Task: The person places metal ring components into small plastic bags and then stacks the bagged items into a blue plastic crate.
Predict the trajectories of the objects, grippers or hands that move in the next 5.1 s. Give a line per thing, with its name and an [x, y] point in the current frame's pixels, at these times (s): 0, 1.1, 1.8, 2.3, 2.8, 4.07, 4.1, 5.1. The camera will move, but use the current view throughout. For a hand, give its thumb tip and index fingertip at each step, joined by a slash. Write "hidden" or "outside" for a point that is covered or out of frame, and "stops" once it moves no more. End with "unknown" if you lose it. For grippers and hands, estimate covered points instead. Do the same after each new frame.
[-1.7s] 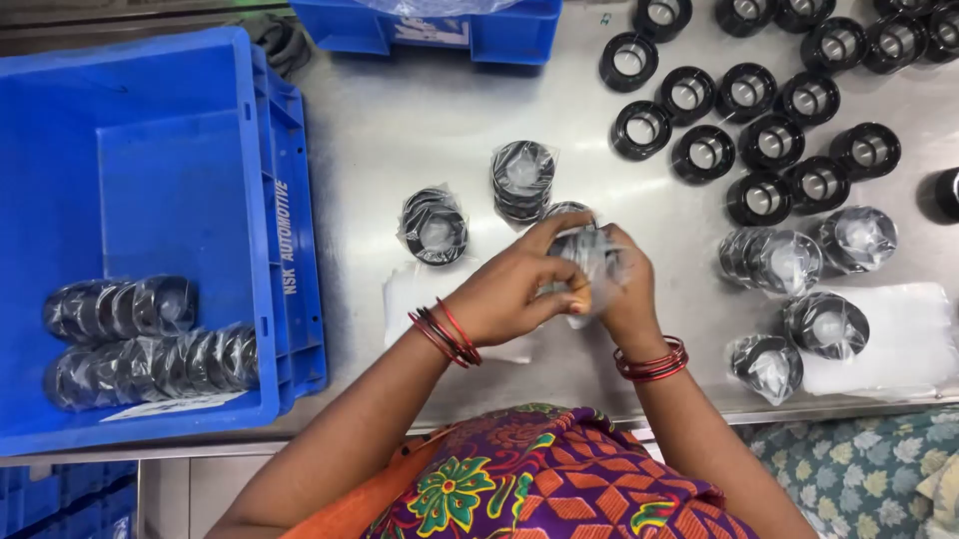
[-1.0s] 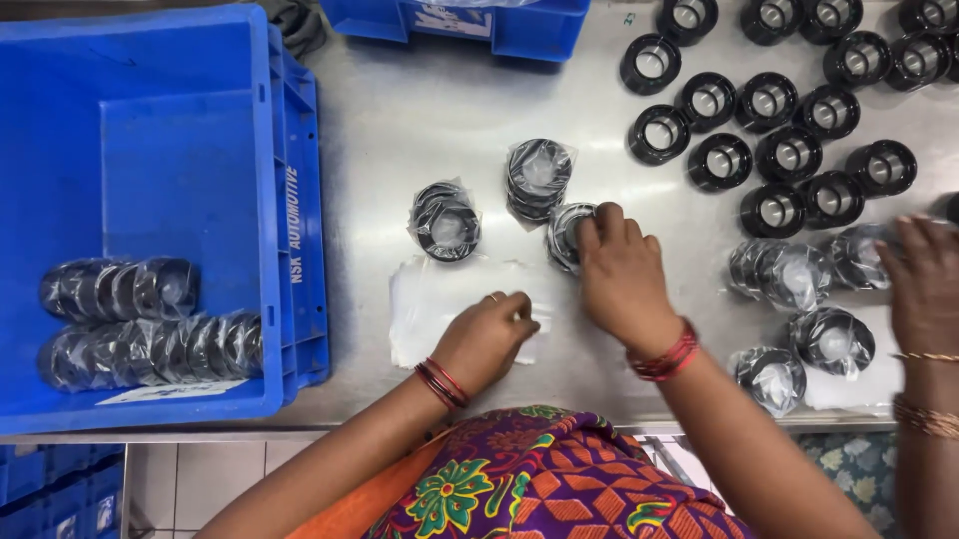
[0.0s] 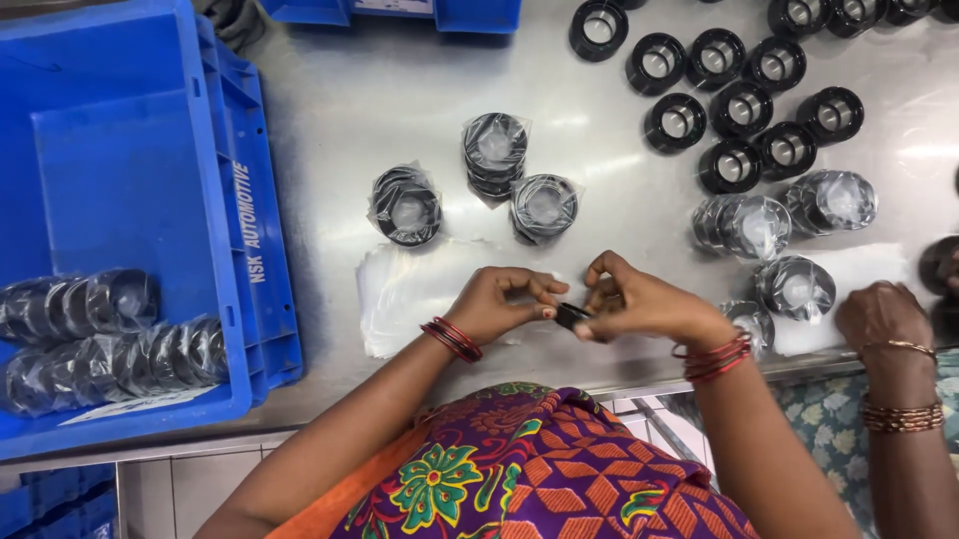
black metal ring: [572, 316] [561, 276] [617, 278] [614, 282] [606, 224] stops
black metal ring: [676, 123] [676, 123] [676, 123] [676, 123] [676, 135] [555, 308] [554, 309] [540, 278]
small clear plastic bag: [536, 299] [579, 280] [617, 286] [610, 282] [606, 224] stops
small clear plastic bag: hidden hidden hidden hidden [529, 304] [522, 306] [522, 307] [564, 278]
left hand: [550, 314]/[550, 305] [571, 260]/[562, 264] [599, 316]/[602, 305] [546, 318]/[550, 290] [534, 333]/[534, 326] [540, 310]/[534, 302] [541, 310]/[534, 302] [554, 256]/[547, 259]
right hand: [586, 341]/[581, 287] [626, 283]/[634, 282] [603, 278]/[612, 262] [597, 291]/[604, 284] [669, 164]/[697, 102] [577, 327]/[574, 302] [575, 320]/[575, 299] [630, 268]/[631, 267]

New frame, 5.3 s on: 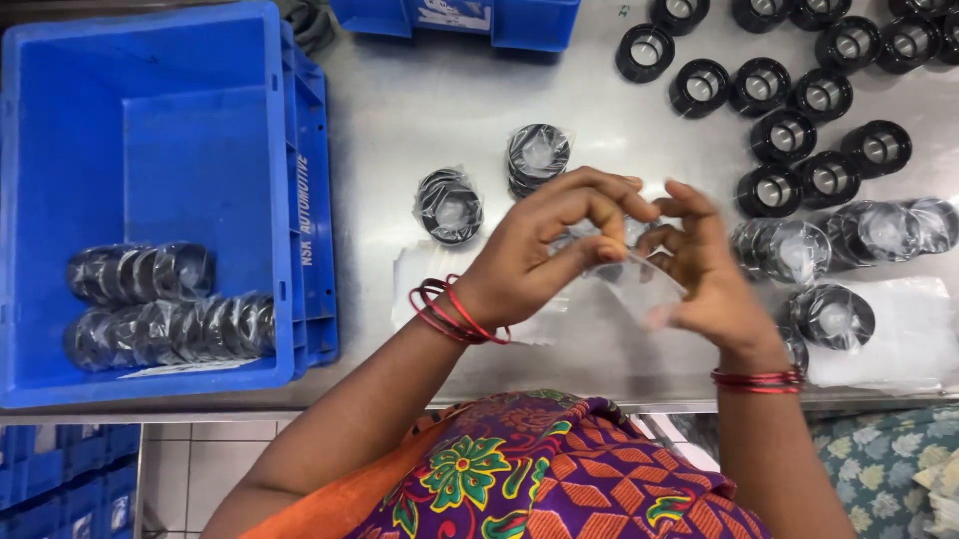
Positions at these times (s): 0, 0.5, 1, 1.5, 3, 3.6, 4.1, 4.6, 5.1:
black metal ring: [602, 255] [611, 276] [633, 215] stops
black metal ring: [769, 193] [769, 193] [769, 193] [757, 184] [578, 298] [560, 267] [563, 227] [605, 252] [625, 263]
small clear plastic bag: [626, 277] [609, 285] [629, 221] [636, 216] stops
small clear plastic bag: hidden hidden [545, 288] [566, 289] [560, 296] [563, 269] [612, 239] [617, 280] [621, 266]
left hand: [622, 255]/[609, 251] [583, 309]/[577, 291] [536, 315]/[541, 310] [573, 322]/[572, 314] [568, 300]/[563, 293] [538, 244]/[538, 248] [586, 221]/[586, 220] [634, 248]/[629, 242] [593, 297]/[592, 287]
right hand: [658, 307]/[672, 205] [610, 285]/[601, 260] [654, 247]/[645, 221] [736, 218]/[780, 174] [599, 314]/[598, 294] [590, 289]/[596, 283] [651, 281]/[665, 280] [585, 280]/[595, 245] [617, 284]/[609, 268]

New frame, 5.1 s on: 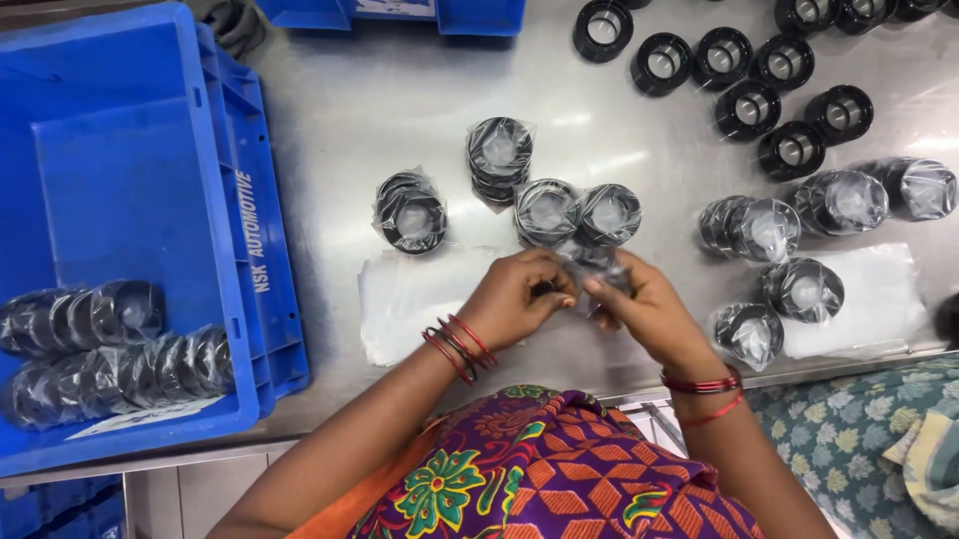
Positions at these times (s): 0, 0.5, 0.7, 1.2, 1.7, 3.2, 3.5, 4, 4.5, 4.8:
black metal ring: [598, 271] [602, 211] stops
black metal ring: [661, 64] [661, 64] [650, 75] [633, 280] [554, 314] [485, 284] [490, 262] [523, 277] [593, 132] [578, 133]
small clear plastic bag: [593, 275] [602, 211] stops
small clear plastic bag: hidden [505, 307] [534, 307] [550, 290] [518, 305] [512, 288] [521, 278] [527, 288] [589, 132] [575, 134]
left hand: [568, 304]/[567, 294] [500, 336]/[512, 325] [546, 331]/[542, 322] [557, 303]/[556, 300] [536, 307]/[534, 303] [515, 244]/[510, 244] [523, 232]/[516, 232] [517, 324]/[517, 307] [488, 263]/[488, 240] [488, 333]/[490, 331]
right hand: [592, 288]/[583, 271] [645, 176]/[645, 138] [653, 112]/[651, 45] [629, 311]/[642, 249] [575, 321]/[587, 301] [593, 296]/[603, 279] [597, 292]/[612, 285] [531, 283]/[544, 255] [620, 142]/[613, 121] [621, 161]/[606, 129]

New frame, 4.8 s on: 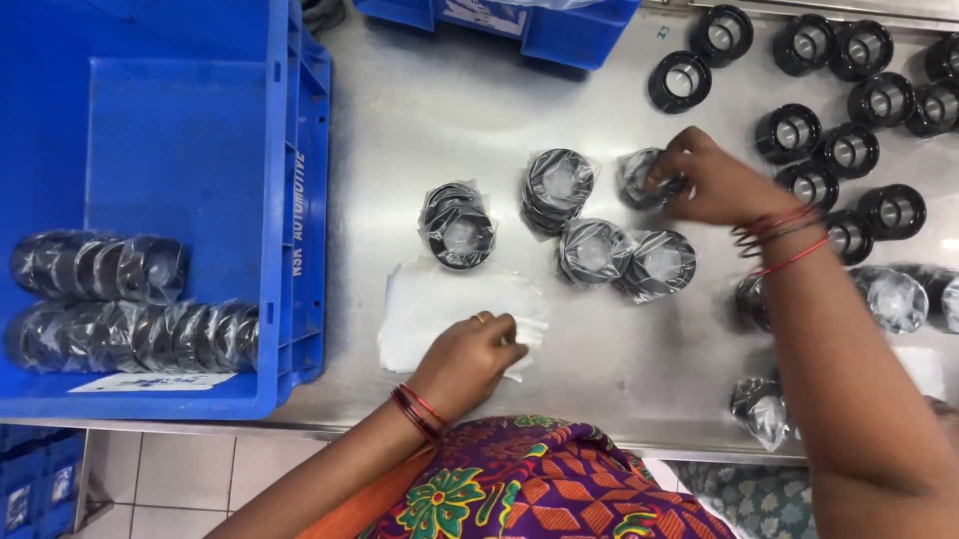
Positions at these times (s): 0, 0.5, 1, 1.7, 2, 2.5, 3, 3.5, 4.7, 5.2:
black metal ring: [679, 82] [707, 138] [630, 374] [567, 347] [571, 336] [596, 334] [610, 301] [649, 168] stops
black metal ring: [788, 133] [788, 133] [788, 133] [788, 133] [788, 133] [788, 133] [788, 133] [788, 133] [652, 361] [585, 354]
small clear plastic bag: [517, 326] [538, 321] [571, 336] [559, 340] [571, 329] [630, 317] [615, 320] [644, 170] stops
left hand: [515, 357]/[518, 356] [552, 328]/[548, 330] [563, 342]/[561, 335] [557, 322]/[566, 310] [552, 306]/[548, 307] [600, 265]/[602, 266] [568, 322]/[565, 309] [504, 312]/[512, 297] [558, 335]/[559, 336] [567, 340]/[565, 333]
right hand: [673, 207]/[665, 173] [687, 175]/[707, 108] [615, 404]/[614, 337] [559, 348]/[582, 315] [593, 332]/[599, 328] [652, 360]/[687, 292] [591, 305]/[590, 276] [657, 177]/[659, 157] [624, 383]/[649, 326] [589, 351]/[609, 330]

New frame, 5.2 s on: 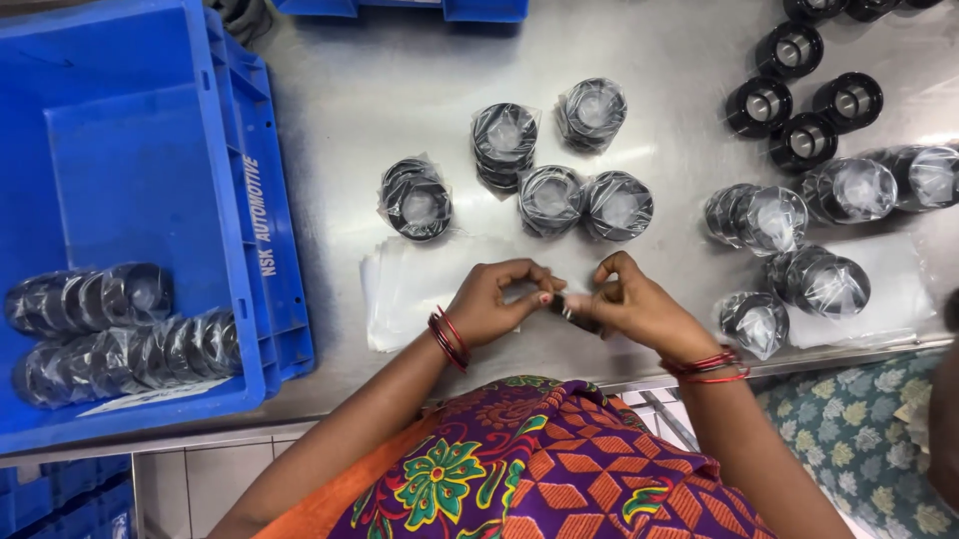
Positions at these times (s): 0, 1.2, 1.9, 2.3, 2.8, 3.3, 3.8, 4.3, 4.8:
black metal ring: [571, 310] [538, 287] [582, 254] [565, 256] [580, 121] [594, 124] stops
black metal ring: [758, 106] [758, 106] [758, 106] [758, 106] [758, 106] [736, 135] [645, 273] [558, 316] [532, 294]
small clear plastic bag: [536, 296] [547, 286] [595, 269] [565, 278] [574, 123] [594, 124] stops
small clear plastic bag: hidden hidden hidden hidden hidden [518, 300] [525, 303] [531, 302] [542, 292]
left hand: [547, 298]/[544, 291] [519, 239]/[518, 242] [566, 297]/[569, 289] [546, 295]/[547, 282] [468, 322]/[480, 308] [533, 316]/[534, 305] [533, 314]/[531, 303] [539, 303]/[537, 297] [529, 290]/[538, 271]
right hand: [576, 308]/[595, 284] [593, 286]/[600, 283] [572, 268]/[565, 249] [581, 257]/[559, 246] [623, 151]/[593, 128] [709, 164]/[765, 125] [633, 304]/[664, 253] [570, 320]/[580, 289] [542, 301]/[549, 280]

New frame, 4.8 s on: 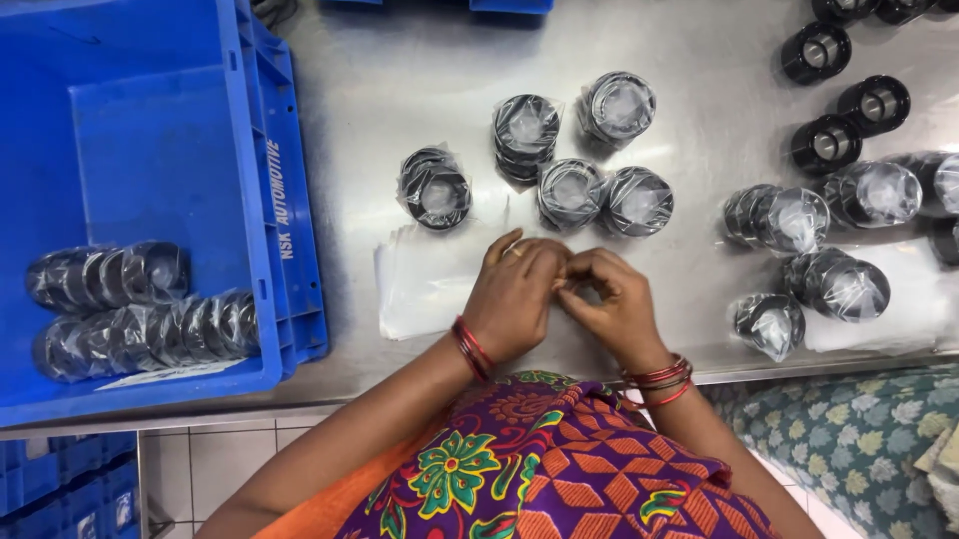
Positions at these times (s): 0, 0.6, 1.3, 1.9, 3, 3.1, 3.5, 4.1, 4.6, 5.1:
bagged black ring: [571, 192] [571, 192] [571, 192] [571, 192] [534, 213] [532, 211] [455, 197] [280, 247] [309, 260] [279, 253]
black metal ring: [563, 281] [574, 276] [613, 253] [564, 291] stops
stack of bagged rings: [435, 189] [435, 189] [435, 189] [435, 189] [429, 171] [422, 163] [353, 216] [223, 263] [266, 273] [235, 265]
small clear plastic bag: [560, 284] [581, 277] [613, 293] [561, 294] [550, 296] stops
left hand: [549, 281]/[560, 262] [536, 232]/[537, 237] [623, 238]/[606, 238] [538, 308]/[542, 296] [449, 192]/[446, 134] [448, 184]/[428, 135] [412, 246]/[387, 174] [264, 189]/[285, 201] [269, 264]/[290, 235] [192, 215]/[198, 200]
right hand: [559, 294]/[566, 274] [612, 289]/[613, 286] [590, 341]/[618, 217] [587, 279]/[545, 264] [542, 248]/[524, 155] [535, 244]/[528, 155] [419, 257]/[431, 161] [221, 291]/[251, 212] [290, 267]/[326, 219] [256, 231]/[331, 211]

